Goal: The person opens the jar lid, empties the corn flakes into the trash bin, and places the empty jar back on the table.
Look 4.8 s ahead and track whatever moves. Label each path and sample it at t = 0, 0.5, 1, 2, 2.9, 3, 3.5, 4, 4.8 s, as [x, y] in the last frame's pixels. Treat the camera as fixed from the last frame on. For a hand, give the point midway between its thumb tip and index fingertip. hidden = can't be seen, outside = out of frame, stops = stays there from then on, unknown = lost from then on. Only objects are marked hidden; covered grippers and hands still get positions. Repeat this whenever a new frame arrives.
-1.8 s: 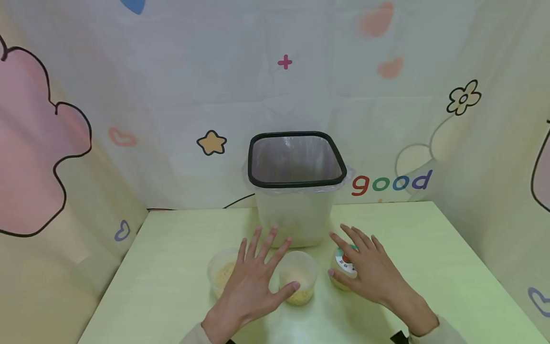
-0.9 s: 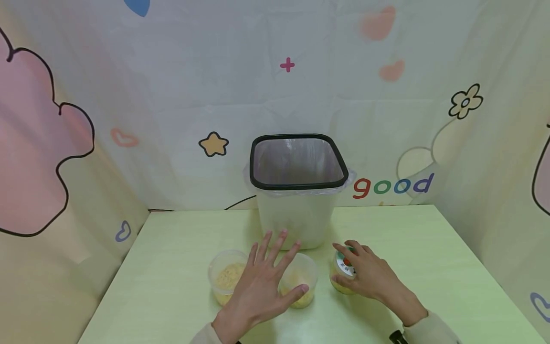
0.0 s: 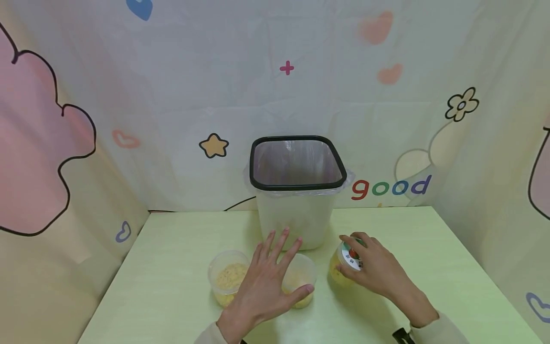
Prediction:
clear plastic corn flake jar: [342, 267] [342, 255] [335, 246] [308, 239] [289, 246] [289, 247] [286, 249] stops
round jar lid with fruit label: [352, 254] [357, 245] [354, 238] [331, 233] [306, 241] stops
right hand: [336, 248] [339, 237] [336, 229] [311, 226] [289, 231] [288, 231] [285, 233] [293, 227] [291, 233]

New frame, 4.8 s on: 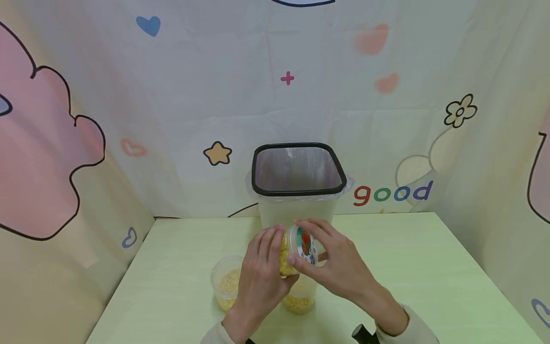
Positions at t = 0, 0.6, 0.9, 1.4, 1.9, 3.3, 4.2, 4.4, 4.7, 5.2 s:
right hand: [292, 236] [292, 243] [294, 249] [297, 256] [298, 236] [296, 258] [298, 227] [294, 233] [292, 244] [297, 256]

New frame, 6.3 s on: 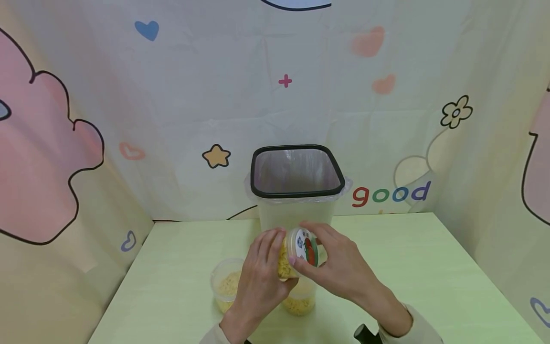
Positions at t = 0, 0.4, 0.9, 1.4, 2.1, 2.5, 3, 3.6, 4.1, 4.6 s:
clear plastic corn flake jar: [285, 255] [286, 255] [284, 256] [287, 255] [287, 252] [286, 252] [282, 251] [279, 251] stops
round jar lid with fruit label: [306, 248] [307, 253] [306, 255] [309, 254] [333, 245] [342, 253] [349, 264] [351, 275] [352, 283] [353, 285]
left hand: [293, 249] [293, 249] [291, 249] [291, 249] [287, 245] [286, 245] [283, 243] [281, 243] stops
right hand: [295, 237] [294, 246] [296, 256] [301, 256] [322, 244] [329, 249] [334, 257] [340, 267] [343, 276] [344, 279]

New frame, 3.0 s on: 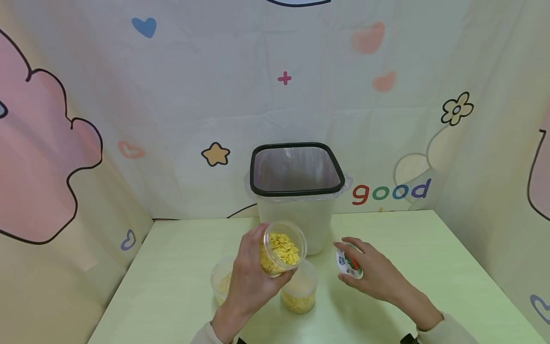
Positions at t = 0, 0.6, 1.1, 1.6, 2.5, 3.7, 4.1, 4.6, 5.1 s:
clear plastic corn flake jar: [282, 249] [279, 249] [277, 249] [275, 248] [271, 243] [252, 217] [250, 205] [249, 186] [252, 171]
round jar lid with fruit label: [349, 263] [351, 273] [352, 281] [353, 283] [360, 284] stops
left hand: [283, 242] [281, 242] [279, 242] [278, 242] [274, 237] [255, 214] [253, 201] [252, 184] [253, 170]
right hand: [334, 255] [340, 265] [343, 274] [344, 277] [332, 252] [334, 217] [335, 194] [330, 176] [329, 161]

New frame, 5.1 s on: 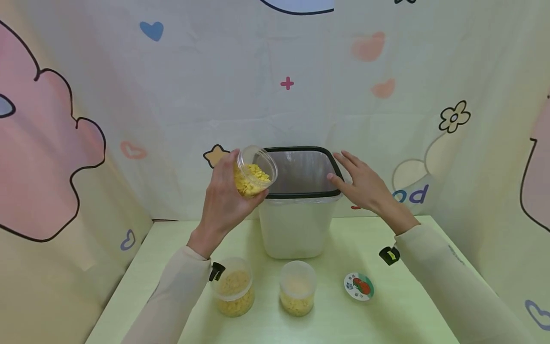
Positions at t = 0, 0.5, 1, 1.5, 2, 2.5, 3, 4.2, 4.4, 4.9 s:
clear plastic corn flake jar: [254, 173] [257, 165] [258, 159] [260, 154] [258, 146] [259, 139] [264, 138] [272, 148] stops
left hand: [255, 172] [259, 165] [260, 159] [262, 155] [259, 148] [261, 141] [267, 140] [274, 147] stops

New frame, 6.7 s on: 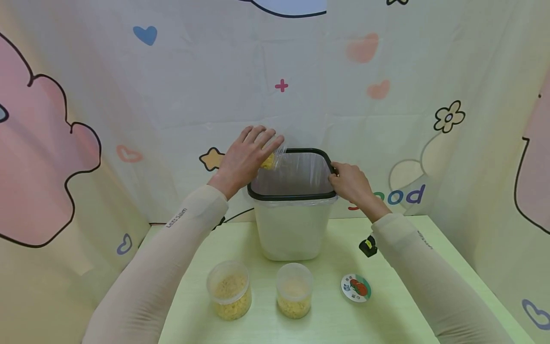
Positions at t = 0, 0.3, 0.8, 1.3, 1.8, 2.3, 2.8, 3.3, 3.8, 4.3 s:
clear plastic corn flake jar: [272, 156] [272, 156] [272, 155] [274, 157] [275, 158] [277, 161] [278, 163] [278, 165] [279, 168] [279, 170]
left hand: [272, 151] [273, 152] [273, 152] [273, 152] [274, 153] [274, 156] [276, 160] [277, 161] [277, 164] [280, 168]

